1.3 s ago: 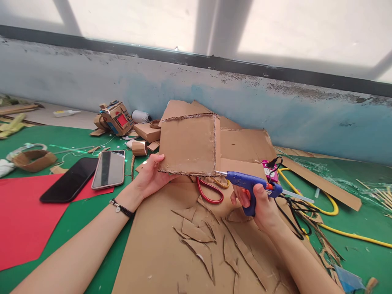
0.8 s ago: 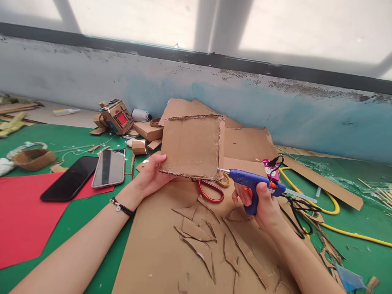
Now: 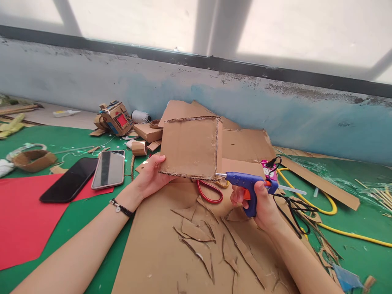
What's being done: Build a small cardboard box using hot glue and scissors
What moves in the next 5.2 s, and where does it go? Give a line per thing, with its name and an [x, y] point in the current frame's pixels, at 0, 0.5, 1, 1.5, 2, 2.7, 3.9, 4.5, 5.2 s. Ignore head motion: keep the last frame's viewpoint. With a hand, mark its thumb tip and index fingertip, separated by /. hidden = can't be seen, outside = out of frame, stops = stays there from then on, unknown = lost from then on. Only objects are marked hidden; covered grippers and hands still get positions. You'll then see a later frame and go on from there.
small cardboard box: [191, 149] [193, 155] [192, 152] [195, 151] [199, 158] [193, 151] [190, 146] [207, 152] [235, 121]
blue hot glue gun: [250, 186] [252, 184] [248, 188] [248, 186] [252, 183] [248, 186] [263, 170] [235, 170] [235, 170]
left hand: [167, 156]/[179, 150] [168, 158]/[181, 154] [166, 156]/[179, 151] [169, 157]/[181, 152] [172, 161]/[183, 154] [168, 154]/[179, 151] [167, 152]/[162, 145] [179, 171]/[168, 147] [187, 184]/[197, 171]
right hand: [260, 183]/[241, 202] [266, 182]/[243, 201] [259, 183]/[241, 206] [260, 182]/[241, 205] [265, 180]/[244, 200] [261, 181]/[242, 205] [253, 172]/[243, 173] [209, 148]/[220, 108] [278, 120]/[242, 122]

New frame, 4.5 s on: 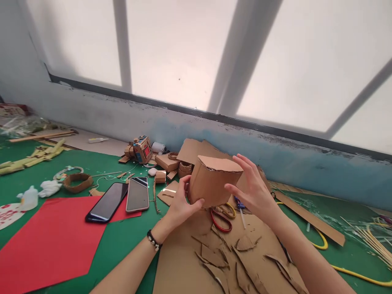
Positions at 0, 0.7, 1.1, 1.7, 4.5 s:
small cardboard box: [214, 181] [242, 158] [263, 128] [240, 148] [198, 183]
left hand: [204, 198]/[193, 178] [223, 208]/[218, 200] unknown
right hand: [228, 183]/[235, 157] [271, 168]/[247, 164] [288, 147]/[265, 140] [265, 156]/[254, 155] unknown

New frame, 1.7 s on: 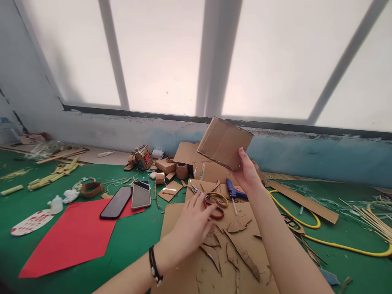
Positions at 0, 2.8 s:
small cardboard box: [225, 145] [192, 180]

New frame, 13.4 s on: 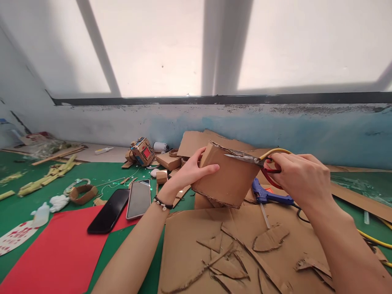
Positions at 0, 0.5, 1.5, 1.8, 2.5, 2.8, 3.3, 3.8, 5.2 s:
small cardboard box: [225, 176] [224, 176] [216, 178] [216, 174] [219, 179] [218, 181] [220, 183] [221, 185] [215, 168]
scissors with red and yellow handles: [261, 163] [258, 163] [253, 171] [255, 169] [257, 166] [254, 169] [252, 170] [252, 171] [263, 155]
left hand: [221, 166]/[214, 150] [222, 168]/[213, 150] [212, 165]/[210, 147] [212, 162]/[208, 144] [216, 165]/[212, 150] [216, 168]/[213, 149] [220, 172]/[216, 153] [223, 175]/[218, 153] [217, 161]/[201, 140]
right hand: [271, 160]/[277, 170] [268, 162]/[275, 170] [255, 181]/[269, 181] [258, 180]/[274, 180] [261, 177]/[277, 178] [259, 179]/[277, 180] [256, 180]/[272, 180] [255, 182]/[273, 182] [263, 167]/[272, 172]

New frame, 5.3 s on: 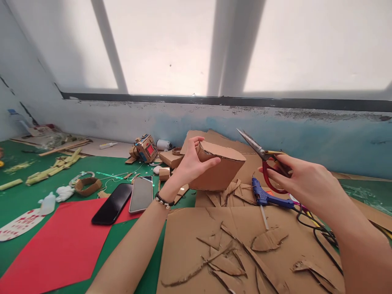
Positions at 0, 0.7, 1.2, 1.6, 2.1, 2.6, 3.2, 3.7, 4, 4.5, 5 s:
small cardboard box: [218, 167] [207, 169] [212, 175] [214, 157] [205, 133] [187, 150] [208, 170] [209, 171] [212, 187] [208, 182] [193, 169]
scissors with red and yellow handles: [266, 157] [258, 160] [260, 163] [260, 180] [231, 179] [236, 174] [225, 181] [239, 178] [243, 179] [234, 187] [244, 185]
left hand: [221, 159]/[205, 140] [206, 151]/[198, 142] [214, 173]/[205, 156] [201, 141]/[195, 138] [187, 144]/[198, 147] [185, 163]/[201, 164] [195, 183]/[196, 167] [186, 174]/[199, 168] [196, 181]/[201, 173] [195, 178]/[184, 161] [174, 167]/[177, 165]
right hand: [265, 168]/[273, 173] [257, 172]/[270, 178] [256, 174]/[268, 177] [258, 190]/[275, 199] [237, 188]/[241, 190] [227, 182]/[228, 181] [218, 179]/[214, 182] [229, 183]/[233, 180] [235, 186]/[240, 182] [230, 195]/[234, 188] [238, 193]/[241, 185]

